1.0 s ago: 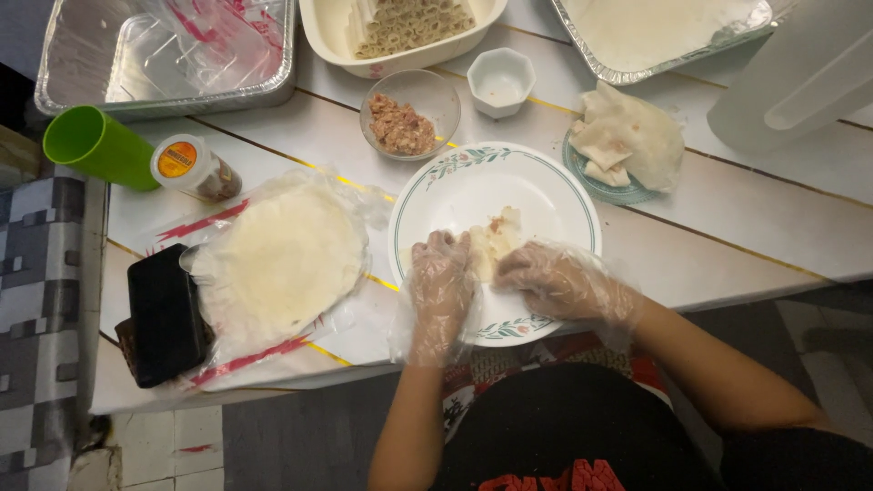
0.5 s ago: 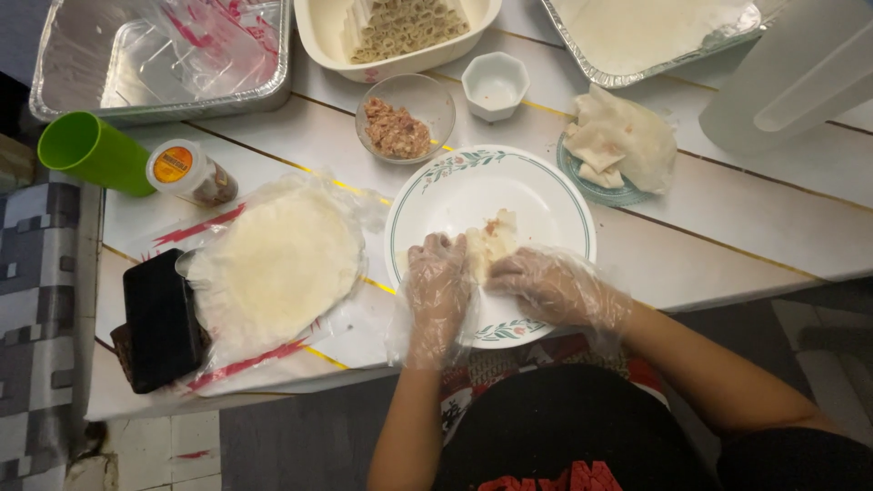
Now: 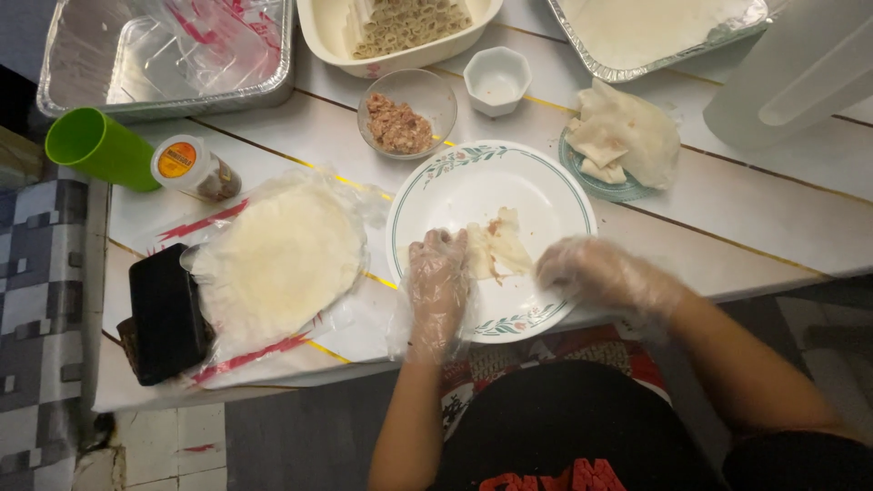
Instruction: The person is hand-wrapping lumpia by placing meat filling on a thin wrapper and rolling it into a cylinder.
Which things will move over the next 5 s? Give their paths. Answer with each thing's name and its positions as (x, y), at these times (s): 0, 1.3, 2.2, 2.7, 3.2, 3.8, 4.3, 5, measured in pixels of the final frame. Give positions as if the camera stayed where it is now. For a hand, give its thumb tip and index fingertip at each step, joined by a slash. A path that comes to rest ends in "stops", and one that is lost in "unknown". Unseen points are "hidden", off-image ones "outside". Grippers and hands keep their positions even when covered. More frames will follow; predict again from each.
torn folded lumpia wrapper: (491, 251) (459, 257) (580, 194) (652, 125) (635, 129) stops
clear pitcher with blue lid and green knob: (795, 75) (795, 75) (795, 75) (795, 75) (795, 75) outside outside outside
left hand: (460, 265)/(462, 230) (488, 286)/(463, 233) (612, 173)/(594, 163) (629, 117)/(618, 105) (635, 135)/(619, 65) (472, 152)/(459, 114) (361, 111)/(343, 81) (330, 121)/(314, 109)
right hand: (555, 291)/(540, 291) (496, 248)/(496, 218) (610, 175)/(621, 176) (741, 150)/(747, 115) (843, 18)/outside outside outside (757, 57)/(706, 17)

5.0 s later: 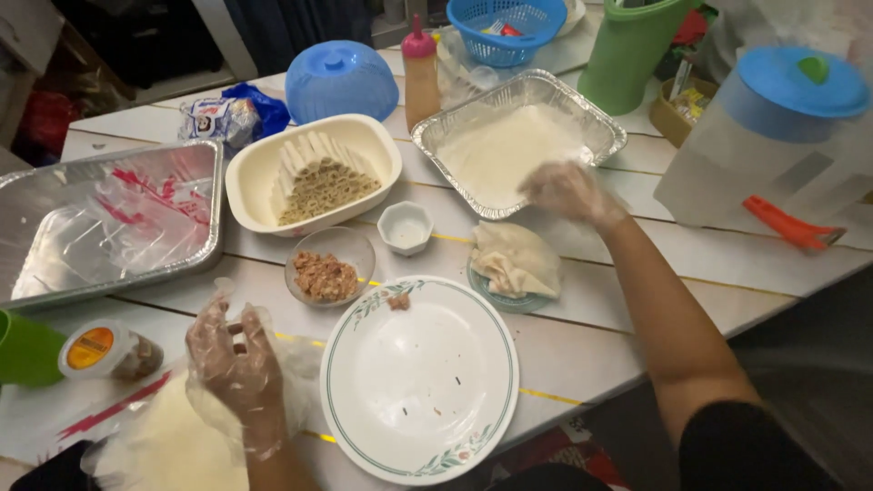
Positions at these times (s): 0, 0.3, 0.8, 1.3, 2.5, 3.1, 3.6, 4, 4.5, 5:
thin round lumpia wrapper: hidden hidden (505, 149) (499, 150) (398, 375) (408, 372) (406, 380) (394, 369) (247, 486) (423, 357)
left hand: (242, 308)/(226, 300) (241, 307)/(219, 296) (235, 306)/(219, 295) (236, 302)/(222, 291) (357, 347)/(348, 339) (385, 424)/(378, 388) (358, 361)/(356, 362) (333, 376)/(341, 384) (219, 436)/(227, 438) (419, 323)/(386, 291)
right hand: (578, 211)/(537, 186) (511, 202)/(502, 199) (523, 182)/(498, 162) (505, 135)/(508, 132) (424, 341)/(410, 323) (434, 391)/(432, 393) (435, 349)/(429, 323) (442, 338)/(438, 312) (396, 331)/(384, 315) (442, 281)/(437, 270)

